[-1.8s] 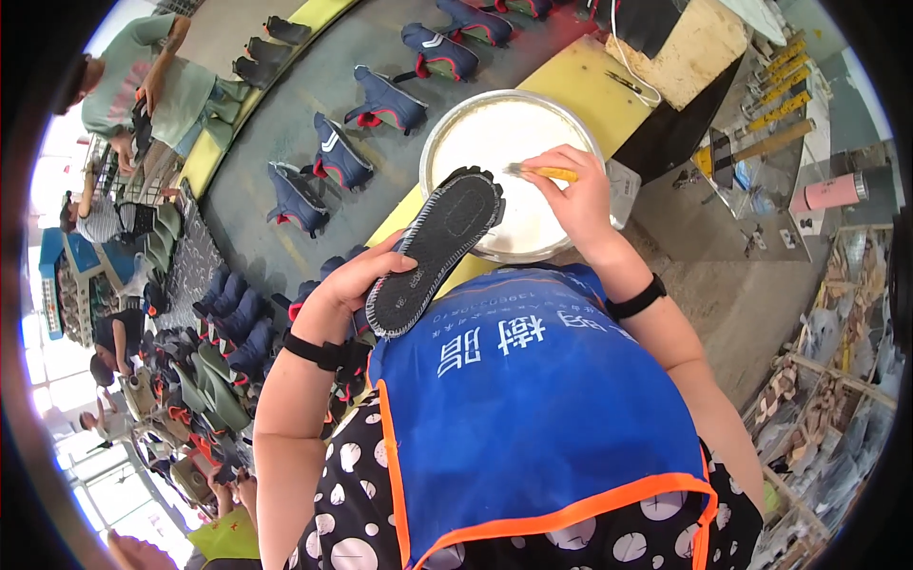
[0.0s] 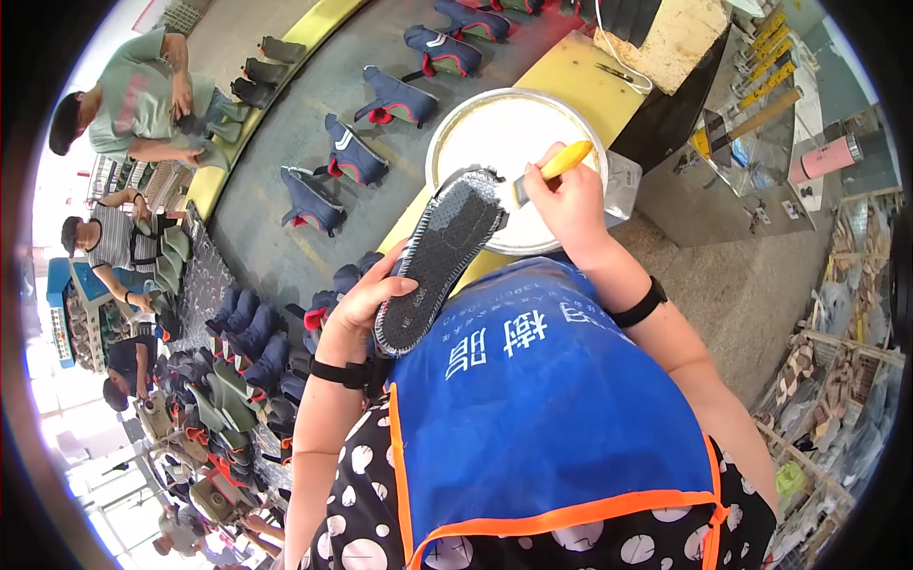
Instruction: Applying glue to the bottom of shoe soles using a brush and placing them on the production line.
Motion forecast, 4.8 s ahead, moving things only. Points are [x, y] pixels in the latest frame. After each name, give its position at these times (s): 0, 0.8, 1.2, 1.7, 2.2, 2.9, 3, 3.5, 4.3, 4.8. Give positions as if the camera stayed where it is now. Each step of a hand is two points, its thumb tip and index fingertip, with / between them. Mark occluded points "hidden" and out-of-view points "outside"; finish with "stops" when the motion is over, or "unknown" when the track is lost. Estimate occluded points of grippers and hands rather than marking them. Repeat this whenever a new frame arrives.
yellow-handled glue brush: [551, 168] [535, 182] [521, 190] [538, 131] [540, 136] [588, 155] [592, 154] [613, 146] [577, 146] [583, 154]
navy shoe with red trim: [438, 259] [436, 231] [440, 229] [446, 232] [435, 253] [284, 237] [273, 242] [307, 228] [316, 212] [316, 212]
navy shoe with red trim: [238, 316] [238, 316] [238, 316] [238, 316] [238, 316] [238, 316] [238, 316] [238, 316] [253, 320] [261, 285]
left hand: [410, 284]/[430, 239] [417, 263]/[420, 213] [419, 260]/[419, 209] [424, 266]/[424, 204] [405, 281]/[430, 233] [268, 256]/[305, 233] [267, 255]/[282, 240] [317, 227]/[289, 236] [239, 331]/[243, 338] [247, 293]/[250, 296]
right hand: [523, 168]/[533, 173] [512, 177]/[528, 188] [497, 184]/[514, 194] [519, 132]/[534, 142] [515, 134]/[524, 127] [576, 148]/[584, 157] [581, 142]/[588, 151] [602, 133]/[608, 145] [567, 135]/[574, 143] [569, 145]/[577, 152]

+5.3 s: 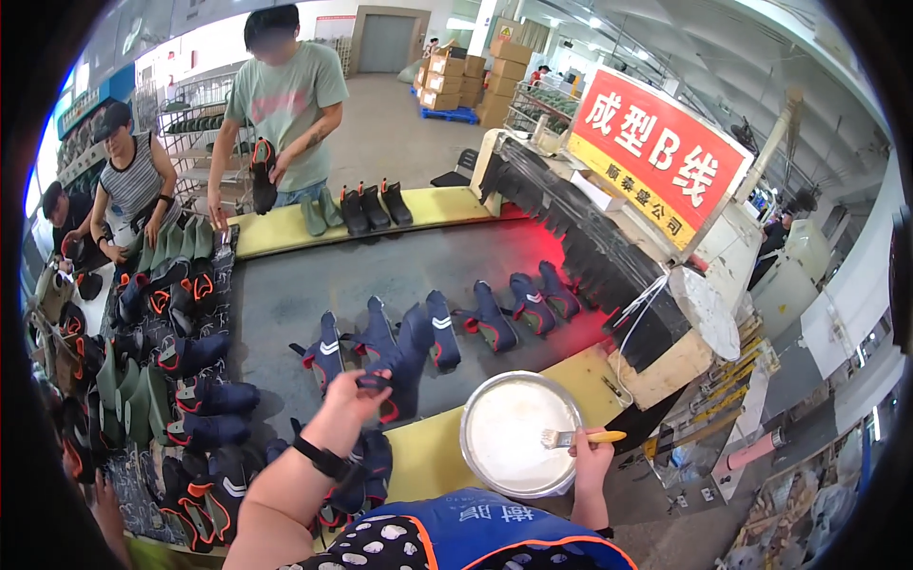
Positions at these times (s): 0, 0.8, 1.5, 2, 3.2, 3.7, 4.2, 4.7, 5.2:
yellow-handled glue brush: [583, 437] [594, 446] [586, 438] [590, 443] [561, 431] [554, 456] [551, 446] [562, 431] [573, 424]
navy shoe with red trim: [405, 363] [401, 425] [406, 431] [413, 436] [471, 471] [489, 471] [476, 477] [483, 472] [480, 468]
left hand: [362, 371]/[371, 369] [394, 418]/[367, 415] [415, 462]/[366, 433] [425, 461]/[375, 437] [442, 476]/[444, 478] [462, 468]/[461, 480] [441, 469]/[447, 482] [449, 478]/[455, 463] [445, 481]/[447, 456]
right hand: [578, 430]/[581, 435] [586, 439]/[587, 443] [578, 431]/[580, 436] [587, 436]/[585, 442] [550, 428]/[555, 430] [541, 457]/[546, 450] [537, 445]/[542, 438] [549, 429]/[553, 431] [561, 416]/[565, 424]

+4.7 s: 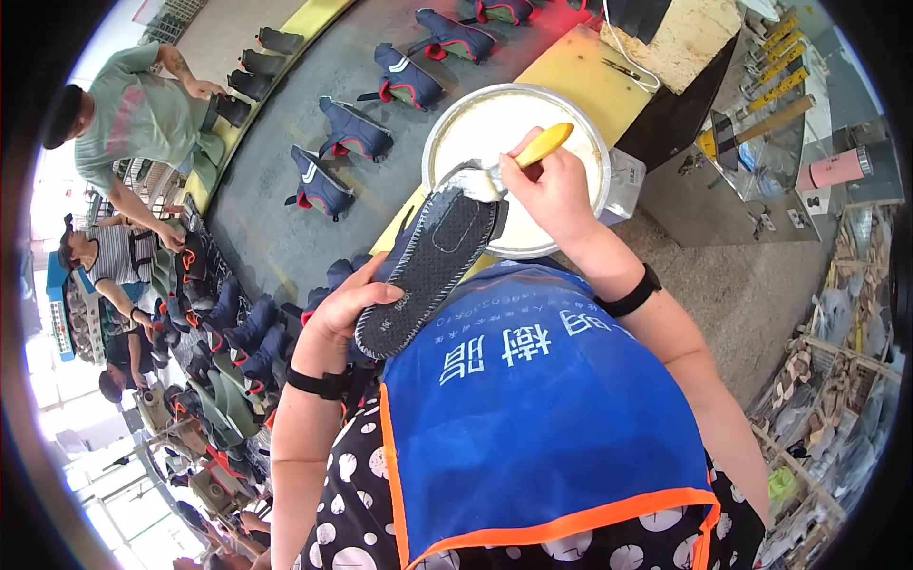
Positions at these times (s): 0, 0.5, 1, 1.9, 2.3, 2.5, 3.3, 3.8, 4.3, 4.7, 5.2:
yellow-handled glue brush: [524, 157] [533, 140] [526, 184] [519, 113] [533, 161] [516, 131] [610, 155] [615, 160] [534, 132] [561, 138] [577, 167]
navy shoe with red trim: [429, 265] [426, 261] [417, 235] [428, 239] [417, 236] [421, 239] [306, 233] [313, 215] [309, 201] stops
navy shoe with red trim: [334, 304] [334, 304] [334, 304] [334, 304] [334, 304] [334, 304] [334, 304] [334, 304] [324, 286] [323, 281] [310, 272]
left hand: [394, 293]/[420, 259] [396, 297]/[407, 255] [398, 277]/[397, 238] [405, 285]/[398, 236] [394, 280]/[398, 237] [396, 282]/[407, 235] [302, 220]/[313, 222] [332, 216]/[298, 228] [342, 284]/[315, 269] [367, 287]/[314, 269] [315, 286]/[312, 274]
right hand: [499, 161]/[511, 162] [507, 136]/[521, 145] [493, 179]/[513, 190] [491, 120]/[512, 126] [500, 161]/[517, 169] [482, 132]/[497, 136] [599, 142]/[604, 156] [605, 144]/[610, 158] [522, 120]/[529, 130] [550, 126]/[554, 136] [563, 169]/[568, 164]

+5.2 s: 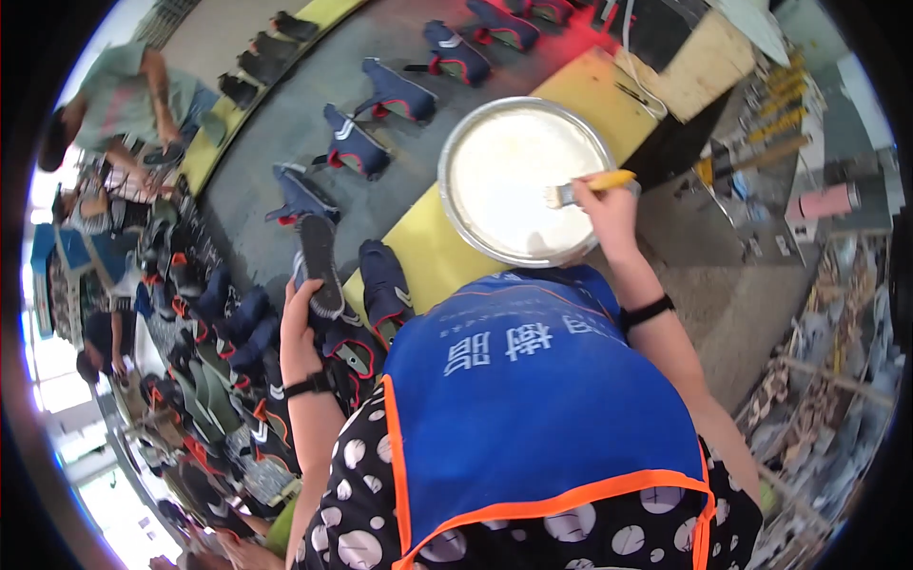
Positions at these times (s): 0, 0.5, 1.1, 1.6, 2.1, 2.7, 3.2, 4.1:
yellow-handled glue brush: [589, 187] [558, 173] [550, 208] [555, 186] [568, 172] [565, 159] [562, 167] [580, 137]
navy shoe with red trim: [318, 265] [421, 267] [466, 248] [460, 261] [453, 251] [454, 244] [456, 234] [453, 234]
left hand: [317, 281]/[312, 268] [386, 300]/[400, 257] [436, 266]/[453, 240] [413, 275]/[440, 258] [407, 289]/[425, 237] [416, 291]/[422, 225] [423, 285]/[427, 220] [417, 286]/[428, 215]
right hand: [576, 187]/[580, 182] [546, 174]/[552, 171] [531, 218]/[533, 205] [533, 192]/[535, 180] [547, 168]/[559, 170] [546, 151]/[559, 162] [541, 157]/[556, 174] [555, 129]/[564, 136]

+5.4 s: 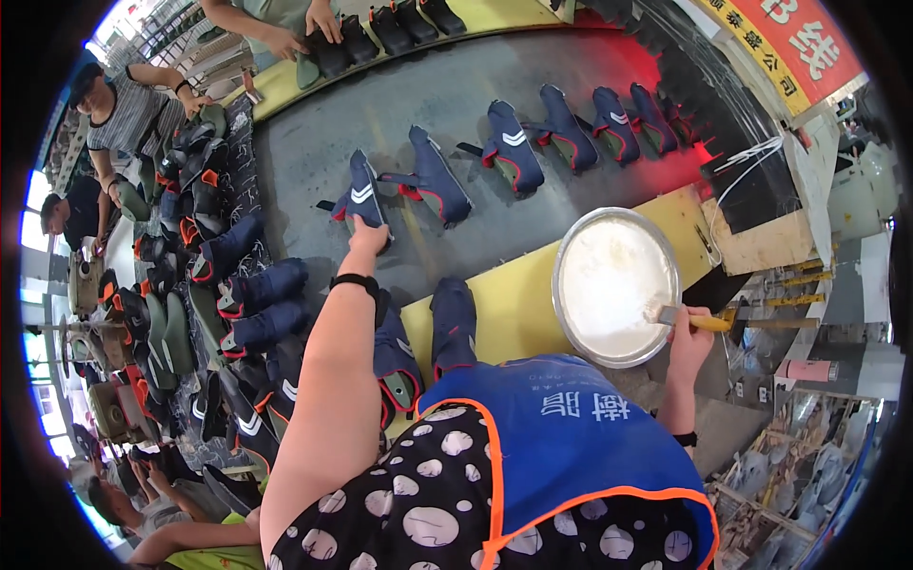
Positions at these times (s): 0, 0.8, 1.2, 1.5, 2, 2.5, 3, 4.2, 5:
yellow-handled glue brush: [689, 318] [669, 312] [659, 310] [623, 300] [652, 301] [655, 301] [646, 316] [660, 306] [667, 306]
navy shoe with red trim: [362, 197] [447, 224] stops
navy shoe with red trim: [454, 328] [433, 320] [447, 301] [449, 296] [442, 301] [508, 324] [529, 330] [535, 327] [546, 311]
left hand: [380, 220]/[349, 209] [463, 358]/[410, 324] [449, 333]/[417, 320] [478, 341]/[428, 298] [437, 322]/[453, 325] [517, 353]/[519, 310] [545, 339]/[548, 317] [530, 354]/[543, 305] [535, 342]/[543, 281]

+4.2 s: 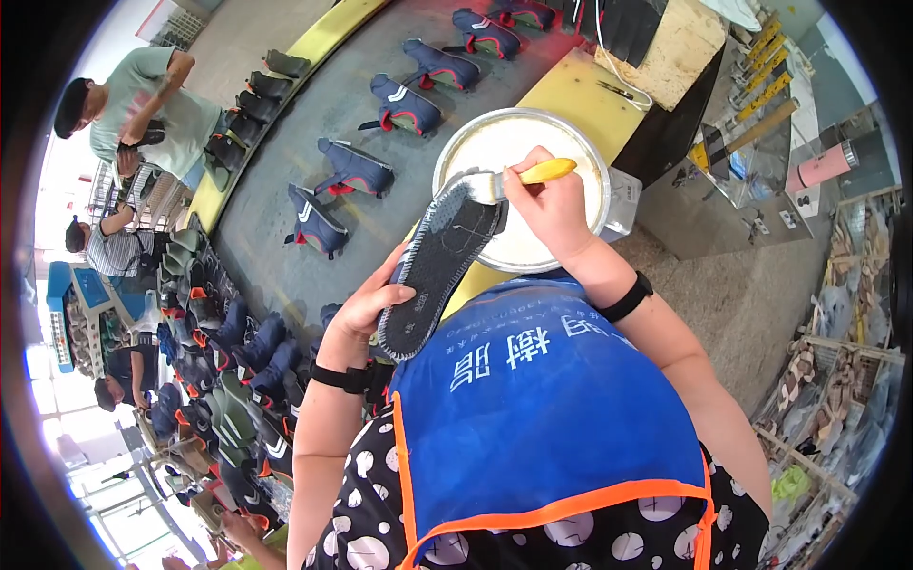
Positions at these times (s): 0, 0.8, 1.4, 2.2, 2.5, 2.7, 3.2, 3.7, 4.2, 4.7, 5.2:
yellow-handled glue brush: [522, 177] [524, 172] [535, 149] [585, 148] [609, 159] [623, 169] [571, 133] [562, 144] [581, 157] [549, 197] [541, 196]
navy shoe with red trim: [439, 266] [437, 248] [442, 255] [321, 274] [306, 274] [302, 257] [307, 240] stops
navy shoe with red trim: [262, 342] [262, 342] [262, 342] [262, 342] [262, 342] [262, 342] [262, 342] [273, 336] [338, 235] [403, 262] [401, 292]
left hand: [410, 294]/[428, 244] [418, 281]/[416, 223] [420, 294]/[418, 223] [310, 274]/[329, 263] [304, 267]/[294, 277] [316, 260]/[284, 267] [321, 269]/[314, 273] [258, 338]/[256, 348] [314, 264]/[317, 275] [418, 281]/[361, 267] [396, 303]/[396, 289]
right hand: [505, 176]/[520, 180] [507, 168]/[525, 179] [518, 147]/[532, 156] [567, 142]/[572, 148] [596, 148]/[601, 156] [613, 155]/[617, 166] [561, 122]/[567, 132] [552, 135]/[557, 142] [564, 150]/[567, 152] [536, 197]/[543, 195] [527, 203]/[532, 199]

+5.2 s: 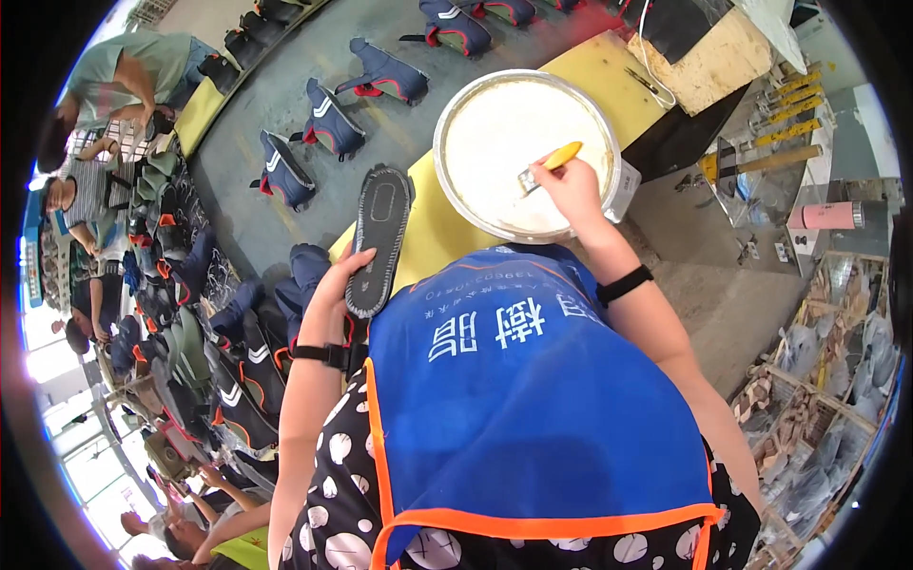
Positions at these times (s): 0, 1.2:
yellow-handled glue brush: [548, 165] [532, 190]
navy shoe with red trim: [378, 239] [447, 238]
left hand: [371, 251]/[373, 235] [438, 239]/[444, 210]
right hand: [531, 170]/[537, 167] [519, 195]/[518, 182]

